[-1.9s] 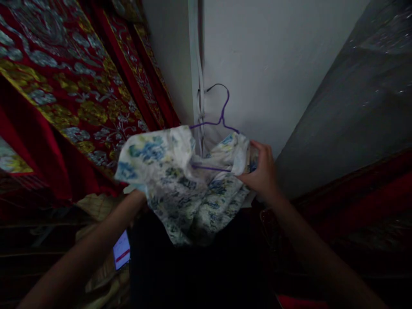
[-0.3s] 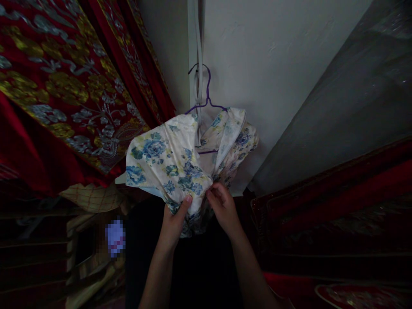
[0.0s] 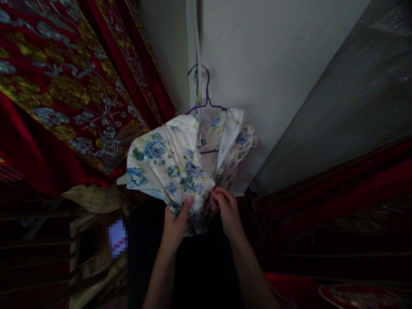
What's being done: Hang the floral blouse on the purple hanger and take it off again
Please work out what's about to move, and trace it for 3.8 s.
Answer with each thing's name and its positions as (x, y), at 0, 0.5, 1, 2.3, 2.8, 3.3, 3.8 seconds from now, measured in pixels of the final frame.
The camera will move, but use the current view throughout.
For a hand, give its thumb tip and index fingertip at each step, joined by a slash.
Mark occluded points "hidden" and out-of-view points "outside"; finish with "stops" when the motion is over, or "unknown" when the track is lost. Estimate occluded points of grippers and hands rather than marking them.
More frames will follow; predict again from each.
white and blue floral blouse: (191, 174) (202, 175) (198, 171) (196, 171) (203, 210) (202, 207) (186, 188)
left hand: (190, 196)/(187, 189) (201, 198)/(204, 201) (206, 199)/(210, 207) (139, 171)/(141, 168) (188, 191)/(191, 195) (187, 200)/(191, 205) (162, 185)/(156, 192)
right hand: (211, 191)/(213, 201) (206, 201)/(210, 214) (218, 169)/(218, 179) (205, 184)/(203, 196) (213, 188)/(201, 198) (204, 198)/(198, 188) (204, 142)/(200, 141)

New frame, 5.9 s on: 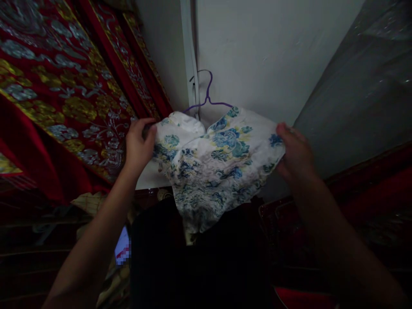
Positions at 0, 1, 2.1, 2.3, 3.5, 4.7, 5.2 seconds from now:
white and blue floral blouse: (209, 167) (172, 243) (199, 178) (201, 176) (205, 170) (213, 175) (191, 182)
purple wire hanger: (207, 116) (171, 177) (192, 130) stops
left hand: (154, 128)/(155, 123) (177, 175)/(186, 175) (202, 190)/(204, 185) (203, 200)/(206, 200) (198, 130)/(185, 130) (177, 134)/(166, 129) (152, 151)/(157, 146)
right hand: (276, 123)/(271, 132) (199, 262)/(195, 249) (264, 129)/(254, 134) (254, 146)/(260, 143) (206, 200)/(212, 202) (279, 147)/(279, 157) (231, 185)/(228, 187)

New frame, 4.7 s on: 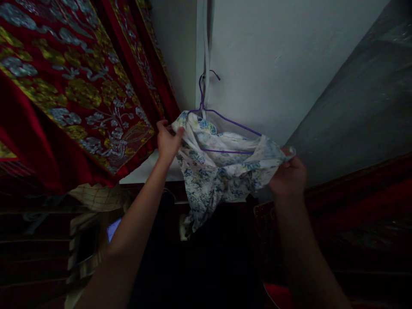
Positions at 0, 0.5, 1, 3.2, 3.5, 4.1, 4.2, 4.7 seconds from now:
white and blue floral blouse: (216, 173) (192, 179) (188, 204) (212, 169) (204, 168) (209, 152) (210, 150) (155, 219)
purple wire hanger: (212, 131) (212, 131) (212, 131) (200, 123) (199, 120) (189, 102) (186, 99) (143, 164)
left hand: (182, 129)/(171, 123) (155, 144)/(159, 140) (221, 218)/(217, 219) (172, 120)/(171, 113) (165, 126)/(163, 126) (165, 119)/(162, 118) (166, 119)/(164, 117) (161, 111)/(184, 132)
right hand: (286, 149)/(285, 159) (232, 184)/(229, 186) (203, 170)/(182, 183) unknown

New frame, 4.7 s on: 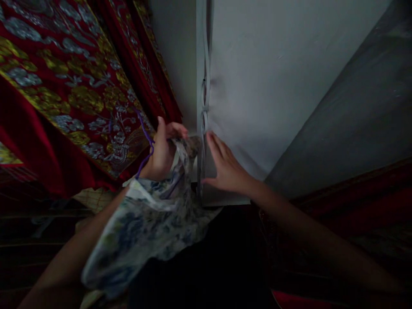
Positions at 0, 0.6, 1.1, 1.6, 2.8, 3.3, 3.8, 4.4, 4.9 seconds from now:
white and blue floral blouse: (158, 223) (199, 165) (203, 181) (205, 178) (214, 177) (198, 174) (205, 201) (207, 227) (196, 187)
purple wire hanger: (145, 167) (224, 114) (214, 134) stops
left hand: (162, 114)/(186, 134) (170, 164)/(181, 164) (184, 197)/(182, 191) (189, 203)/(186, 197) (216, 147)/(217, 135) (130, 141)/(136, 143) (160, 188)/(167, 189) (197, 188)/(217, 178) (175, 188)/(173, 188)
right hand: (201, 174)/(203, 137) (238, 141)/(255, 110) (241, 170)/(242, 160) (219, 197)/(220, 211) (223, 141)/(220, 155) (210, 188)/(209, 201) (214, 199)/(211, 210) (202, 205)/(206, 207) (214, 149)/(210, 136)

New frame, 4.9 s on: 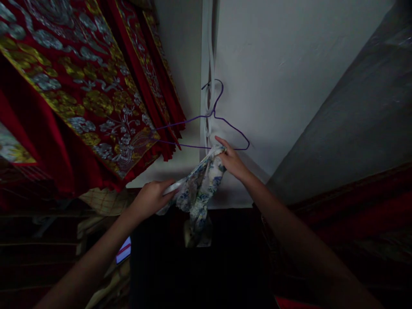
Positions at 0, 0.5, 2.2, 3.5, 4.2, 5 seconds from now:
white and blue floral blouse: (200, 189) (213, 185) (216, 177) (189, 193) (213, 177) (216, 175)
purple wire hanger: (206, 133) (231, 135) (219, 128) (174, 149) (208, 129) (208, 129)
left hand: (178, 190)/(176, 190) (173, 172)/(174, 168) (174, 133)/(178, 133) (158, 143)/(155, 126) (208, 201)/(210, 205) (206, 146)/(195, 134)
right hand: (217, 151)/(213, 139) (249, 158)/(249, 163) (304, 137)/(275, 146) (235, 136)/(235, 142) (268, 158)/(270, 153) (212, 209)/(212, 216)

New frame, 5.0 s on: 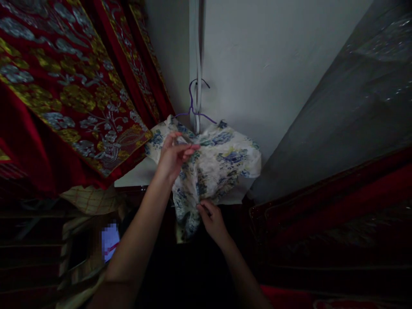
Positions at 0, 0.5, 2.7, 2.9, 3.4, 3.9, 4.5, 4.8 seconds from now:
white and blue floral blouse: (203, 172) (202, 176) (187, 213) (189, 218) (190, 189) (194, 184) (213, 181) (210, 185)
purple wire hanger: (193, 120) (193, 120) (193, 120) (193, 120) (193, 120) (205, 130) (205, 134) (205, 134)
left hand: (191, 143)/(182, 132) (209, 136)/(197, 126) (211, 233)/(222, 223) (174, 195)/(184, 184) (167, 200)/(168, 194) (154, 173)/(158, 171) (186, 196)/(183, 187) (205, 192)/(205, 184)
right hand: (198, 204)/(199, 211) (219, 162)/(217, 152) unknown

